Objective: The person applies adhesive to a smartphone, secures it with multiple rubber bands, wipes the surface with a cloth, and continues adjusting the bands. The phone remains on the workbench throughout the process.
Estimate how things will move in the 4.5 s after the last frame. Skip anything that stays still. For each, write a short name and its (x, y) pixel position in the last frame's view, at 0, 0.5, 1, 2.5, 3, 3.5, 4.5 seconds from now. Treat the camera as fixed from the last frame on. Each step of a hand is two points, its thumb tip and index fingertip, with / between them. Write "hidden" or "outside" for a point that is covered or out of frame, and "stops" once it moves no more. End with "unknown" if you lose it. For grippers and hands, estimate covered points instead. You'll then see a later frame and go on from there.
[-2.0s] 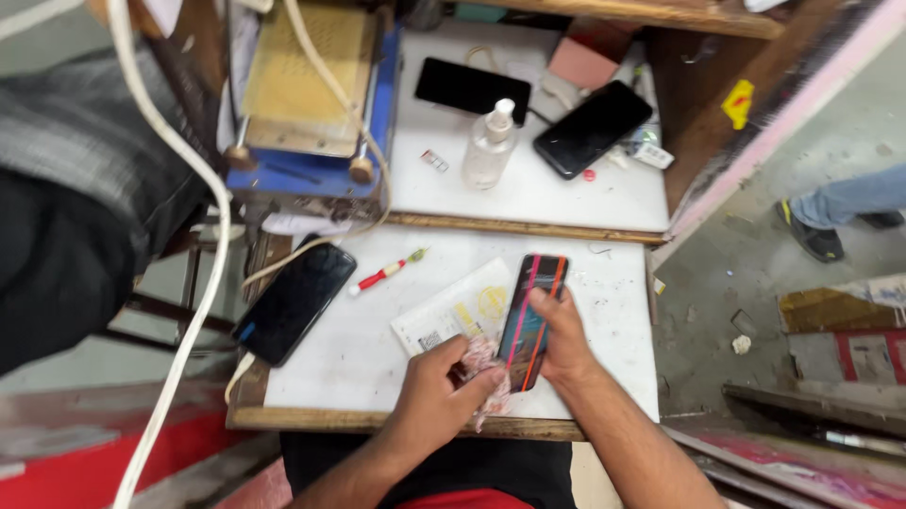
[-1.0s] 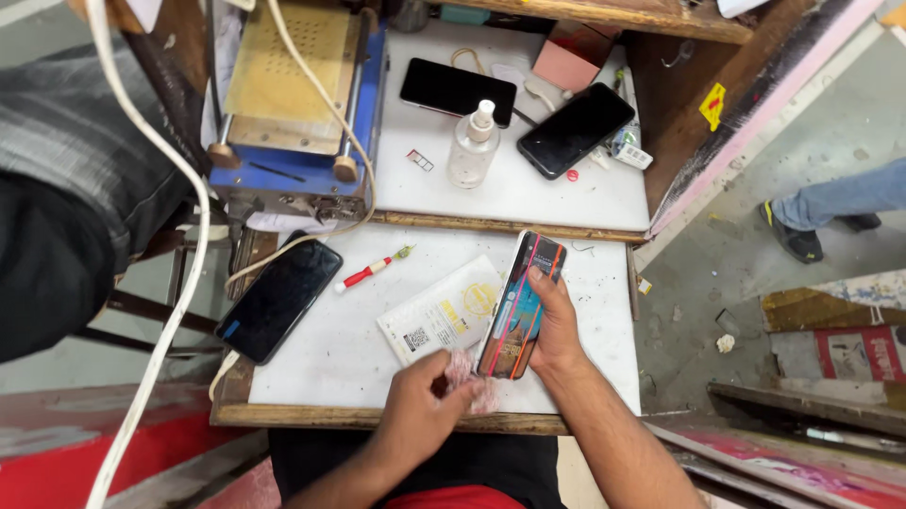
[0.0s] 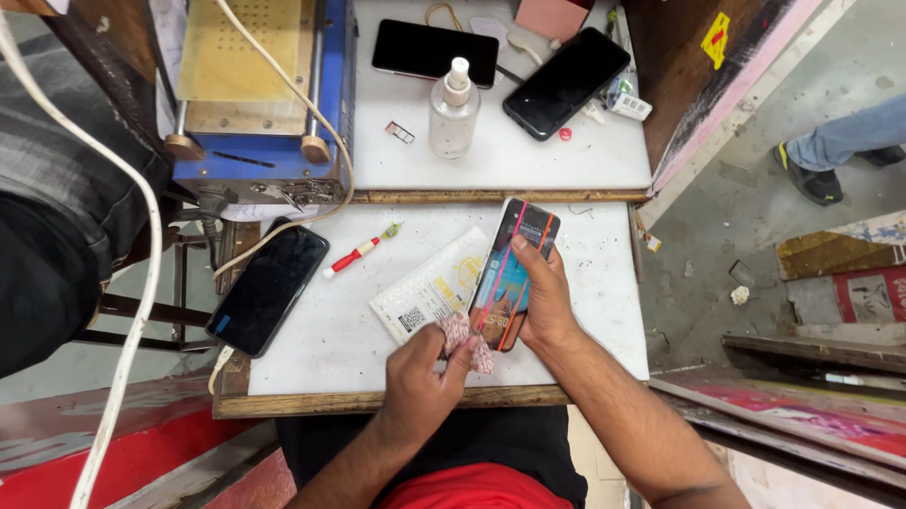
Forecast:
smartphone with pink and orange bands: (512, 274) (496, 299) (478, 311) (471, 314) (473, 310) (491, 309) (478, 313)
pink patterned cloth: (466, 342) (462, 296) (427, 277) (432, 285) (424, 273) (482, 265) (449, 284)
left hand: (474, 334)/(454, 336) (469, 277)/(455, 274) (444, 276)/(433, 260) (449, 286)/(440, 283) (435, 284)/(436, 270) (474, 291)/(464, 273) (465, 295)/(451, 282)
right hand: (517, 244)/(512, 241) (488, 280)/(484, 267) (464, 306)/(461, 292) (457, 314)/(459, 307) (456, 309)/(464, 303) (457, 311)/(457, 291) (455, 321)/(458, 310)

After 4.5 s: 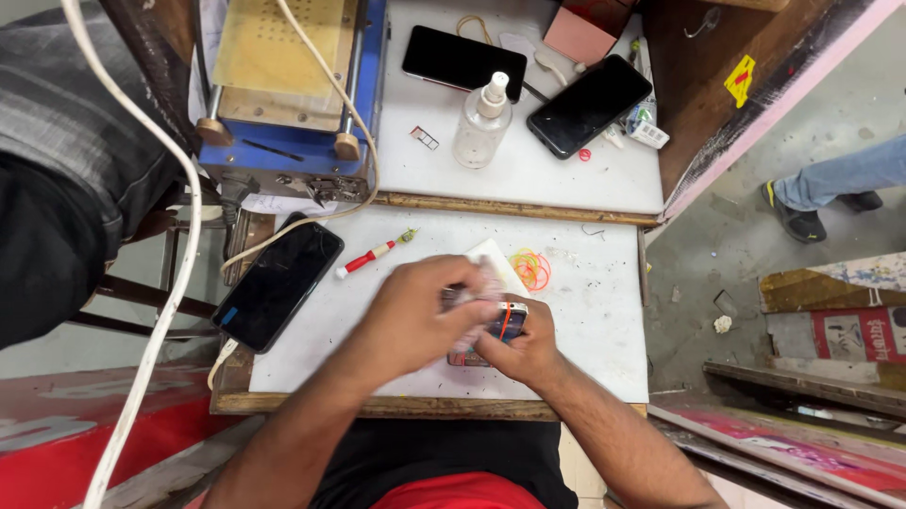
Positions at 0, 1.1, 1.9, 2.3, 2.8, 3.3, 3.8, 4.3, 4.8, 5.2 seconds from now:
smartphone with pink and orange bands: (494, 328) (503, 321) (492, 325) (484, 325) (483, 326) (487, 353) (439, 264) (501, 268) (529, 264) (547, 265)
pink patterned cloth: (476, 298) (497, 282) (489, 280) (456, 281) (454, 237) (529, 268) (356, 255) (428, 298) (455, 311) (448, 326)
left hand: (492, 311)/(477, 297) (496, 306)/(480, 292) (494, 307)/(476, 291) (480, 296)/(460, 287) (470, 265)/(468, 247) (531, 299)/(526, 276) (358, 230)/(355, 226) (416, 258)/(426, 257) (450, 281)/(451, 282) (457, 322)/(457, 318)
right hand: (471, 335)/(474, 324) (472, 326)/(474, 305) (472, 322)/(474, 306) (469, 325)/(472, 312) (470, 327)/(471, 315) (474, 320)/(472, 304) (509, 280)/(507, 239) (506, 319)/(528, 228) (554, 285)/(530, 226) (566, 250)/(534, 244)

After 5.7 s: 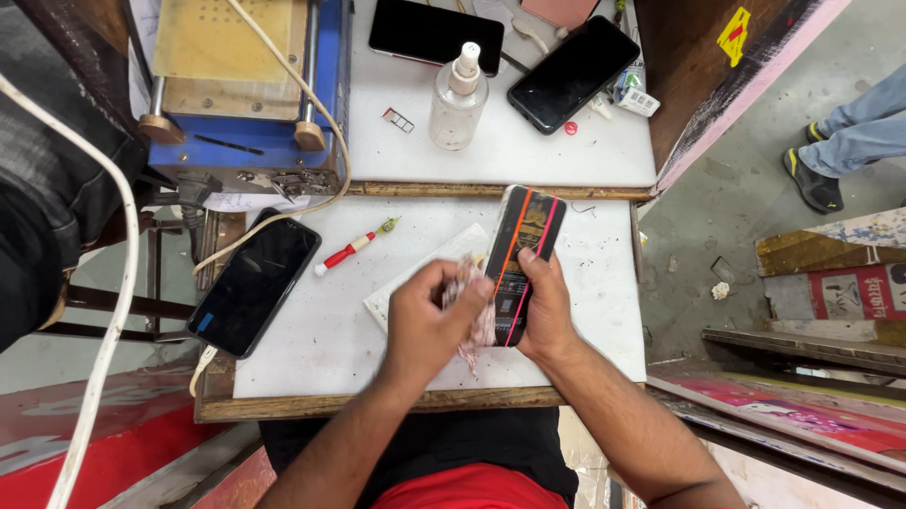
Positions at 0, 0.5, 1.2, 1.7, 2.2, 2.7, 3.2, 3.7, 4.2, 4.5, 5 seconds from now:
smartphone with pink and orange bands: (520, 266) (523, 260) (536, 255) (504, 280) (500, 283) (494, 306) (505, 301) (499, 301) (492, 304) (486, 306) (478, 307)
pink patterned cloth: (470, 305) (477, 296) (474, 325) (481, 256) (463, 313) (469, 296) (475, 292) (461, 309) (407, 237) (407, 279) (420, 280)
left hand: (486, 290)/(478, 295) (492, 291)/(468, 306) (489, 330)/(475, 321) (488, 220)/(477, 226) (468, 286)/(453, 298) (469, 273)/(457, 282) (479, 273)/(464, 286) (465, 281)/(448, 294) (411, 208)/(403, 207) (423, 271)/(420, 253) (444, 264)/(436, 267)
right hand: (530, 248)/(514, 239) (536, 243)/(516, 238) (552, 239)/(522, 236) (508, 269)/(498, 237) (501, 275)/(492, 251) (496, 292)/(479, 267) (501, 291)/(486, 267) (496, 299)/(484, 271) (493, 298)/(478, 275) (486, 301)/(472, 280) (476, 306)/(470, 282)

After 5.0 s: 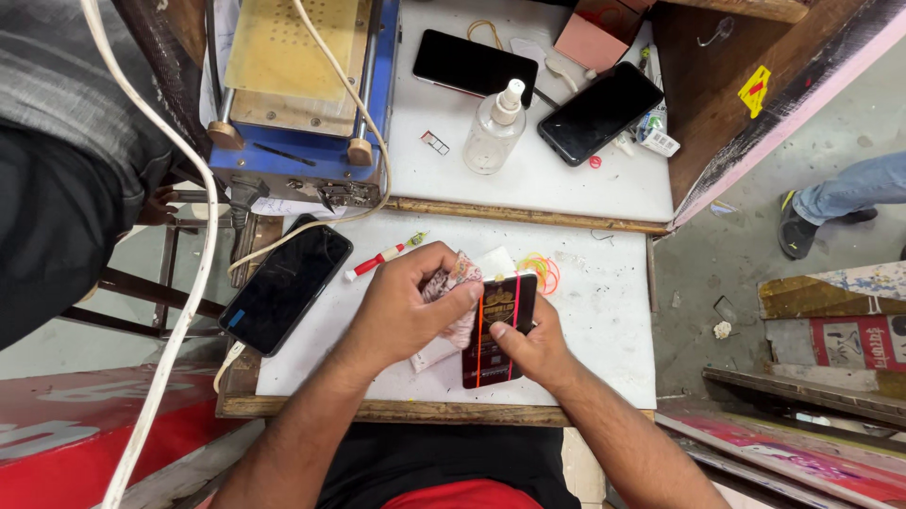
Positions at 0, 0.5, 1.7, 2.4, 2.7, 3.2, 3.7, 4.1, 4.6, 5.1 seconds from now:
smartphone with pink and orange bands: (498, 328) (519, 328) (544, 280) (542, 275) (542, 277) (536, 279) (506, 315) (505, 321) (493, 309) (492, 305)
pink patterned cloth: (454, 297) (438, 289) (485, 405) (526, 342) (512, 337) (448, 314) (526, 283) (515, 274) (530, 309) (531, 307)
left hand: (479, 284)/(469, 286) (445, 261)/(440, 254) (485, 411)/(492, 398) (524, 347)/(526, 341) (509, 351)/(515, 342) (454, 311)/(463, 308) (524, 320)/(530, 309) (513, 305)/(520, 290) (519, 319)/(524, 306) (521, 317)/(526, 307)
right hand: (497, 326)/(491, 303) (525, 314)/(505, 289) (556, 262)/(540, 259) (600, 247)/(533, 226) (601, 248)/(532, 230) (596, 249)/(522, 235) (566, 258)/(474, 266) (568, 261)/(475, 277) (568, 274)/(475, 280) (565, 276)/(481, 278)

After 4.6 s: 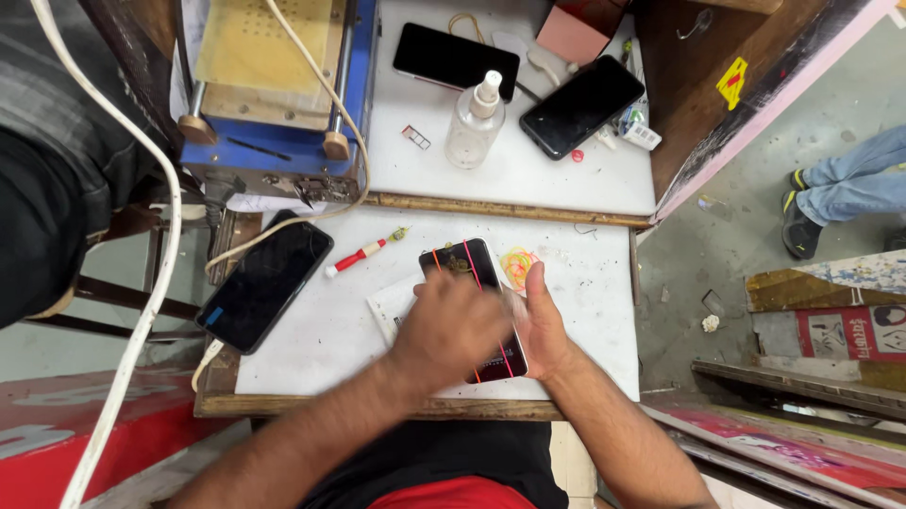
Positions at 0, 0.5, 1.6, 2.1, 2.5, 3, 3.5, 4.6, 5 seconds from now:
smartphone with pink and orange bands: (474, 304) (474, 300) (470, 327) (465, 329) (459, 344) (412, 343) (416, 341) (433, 362) (454, 414)
pink patterned cloth: (512, 304) (513, 301) (476, 235) (458, 259) outside (413, 21) stops
green rubber band: hidden hidden hidden hidden hidden hidden hidden (526, 287) (486, 290)
left hand: (496, 313)/(502, 300) (499, 311)/(503, 301) (476, 255)/(479, 249) (463, 243)/(462, 241) (404, 124)/(396, 46) (382, 361)/(379, 325) (407, 353)/(413, 310) (438, 332)/(445, 307) (460, 394)/(485, 364)
right hand: (548, 268)/(457, 275) (545, 270)/(463, 273) (511, 299)/(439, 306) (514, 313)/(430, 303) (506, 320)/(417, 306) (486, 312)/(435, 306) (531, 280)/(529, 263) (534, 288)/(527, 290) (497, 346)/(499, 352)

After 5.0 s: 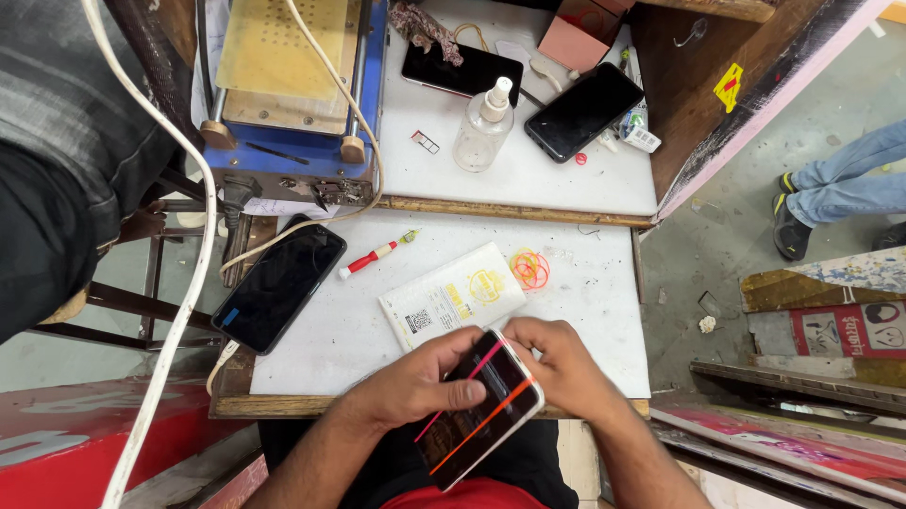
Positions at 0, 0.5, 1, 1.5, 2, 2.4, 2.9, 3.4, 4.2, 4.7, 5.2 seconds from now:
smartphone with pink and orange bands: (477, 409) (431, 323) (453, 323) (476, 324) (466, 328) (473, 355) (480, 365) (447, 366) (415, 331) (470, 366) (462, 360)
green rubber band: (500, 289) (451, 293) (493, 338) (522, 316) (483, 310) (482, 310) (491, 315) (470, 319) (422, 279) (487, 320) (486, 317)
green rubber band: hidden hidden hidden hidden hidden hidden hidden hidden (544, 254) (510, 297) (471, 347)
left hand: (483, 388)/(504, 360) (440, 316)/(439, 295) (477, 341)/(486, 313) (474, 329)/(469, 303) (471, 327)/(465, 300) (474, 329)/(477, 305) (481, 333)/(486, 309) (450, 372)/(451, 341) (417, 333)/(419, 311) (463, 374)/(477, 343) (452, 375)/(458, 344)
right hand: (514, 343)/(515, 349) (582, 335)/(574, 352) (517, 418)/(503, 358) (660, 292)/(611, 296) (516, 340)/(518, 327) (523, 315)/(527, 283) (536, 305)/(531, 294) (509, 321)/(502, 303) (555, 269)/(555, 263) (493, 350)/(485, 335) (559, 403)/(556, 393)

